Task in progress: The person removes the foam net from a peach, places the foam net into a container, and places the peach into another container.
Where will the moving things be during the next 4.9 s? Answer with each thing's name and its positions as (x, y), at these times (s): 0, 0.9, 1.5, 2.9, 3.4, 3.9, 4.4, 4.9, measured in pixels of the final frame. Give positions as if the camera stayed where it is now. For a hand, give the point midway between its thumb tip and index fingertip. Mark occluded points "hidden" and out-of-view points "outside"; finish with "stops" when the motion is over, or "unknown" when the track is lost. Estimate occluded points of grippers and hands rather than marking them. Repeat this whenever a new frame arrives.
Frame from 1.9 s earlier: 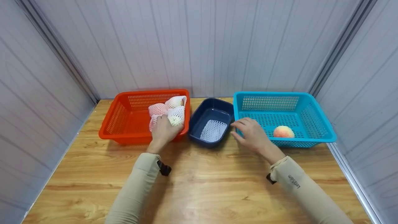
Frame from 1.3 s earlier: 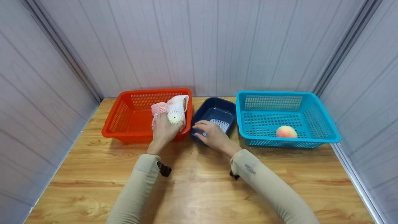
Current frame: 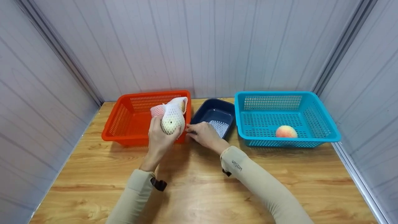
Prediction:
pink and yellow peach: (171, 124) (191, 143) (204, 155) (211, 163) (211, 162) (206, 164) (203, 167) (200, 170)
white foam net: (172, 119) (195, 138) (209, 152) (217, 163) (216, 162) (211, 164) (209, 169) (206, 173)
left hand: (171, 120) (191, 140) (200, 153) (209, 163) (211, 161) (206, 162) (203, 165) (198, 168)
right hand: (184, 131) (214, 130) (237, 131) (233, 142) (235, 145) (234, 147) (236, 150) (235, 153)

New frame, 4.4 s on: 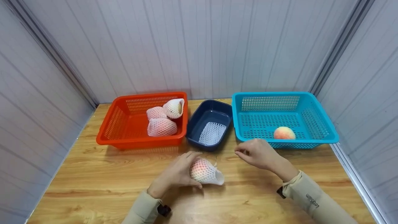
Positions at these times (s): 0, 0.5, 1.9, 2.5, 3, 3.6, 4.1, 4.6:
pink and yellow peach: (201, 170) (197, 174) (199, 175) (200, 175) (201, 175) (200, 163) (206, 159) (210, 158)
white foam net: (206, 172) (204, 177) (205, 178) (206, 178) (206, 177) (206, 164) (210, 160) (214, 159)
left hand: (200, 168) (195, 171) (195, 173) (199, 174) (198, 174) (199, 163) (204, 159) (210, 160)
right hand: (234, 152) (233, 155) (242, 172) (240, 179) (239, 178) (224, 172) (215, 160) (212, 161)

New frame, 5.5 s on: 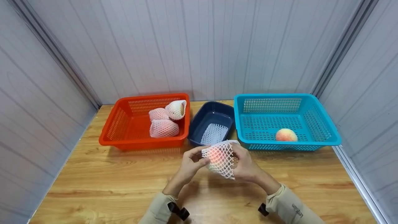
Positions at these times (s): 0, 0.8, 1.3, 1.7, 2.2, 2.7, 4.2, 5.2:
pink and yellow peach: (218, 158) (223, 158) (230, 159) (234, 158) (235, 159) (235, 160) (238, 161) (239, 160)
white foam net: (221, 159) (221, 158) (217, 158) (212, 154) (208, 151) (208, 138) (211, 119) (211, 130)
left hand: (208, 153) (209, 150) (204, 150) (198, 144) (194, 141) (192, 132) (206, 122) (210, 140)
right hand: (219, 160) (225, 159) (230, 158) (232, 157) (234, 159) (235, 160) (238, 161) (239, 159)

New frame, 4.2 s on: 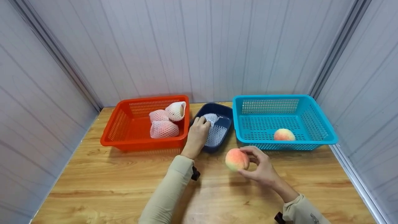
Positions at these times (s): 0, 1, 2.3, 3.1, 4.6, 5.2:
pink and yellow peach: (237, 160) (238, 159) (238, 157) (250, 146) (256, 121) (249, 130)
white foam net: (211, 120) (211, 130) (211, 130) (208, 133) stops
left hand: (206, 123) (210, 141) (216, 139) (228, 139) (244, 141) (244, 142)
right hand: (237, 160) (238, 159) (239, 157) (251, 147) (256, 118) (245, 127)

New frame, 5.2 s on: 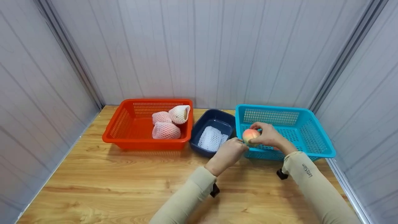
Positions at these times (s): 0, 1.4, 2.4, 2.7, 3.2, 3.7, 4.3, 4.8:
pink and yellow peach: (251, 138) (252, 144) (257, 145) stops
left hand: (245, 149) (245, 149) (245, 148) (245, 148) (245, 148) (243, 150) (178, 123) (161, 128)
right hand: (247, 134) (247, 140) (254, 134) (252, 137) (252, 152) (254, 158) (251, 164) (249, 169)

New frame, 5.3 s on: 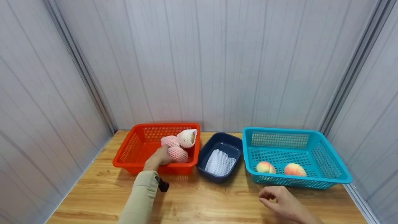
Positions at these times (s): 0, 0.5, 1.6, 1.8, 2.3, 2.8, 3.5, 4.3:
right hand: (257, 199) (244, 193) (188, 163) stops

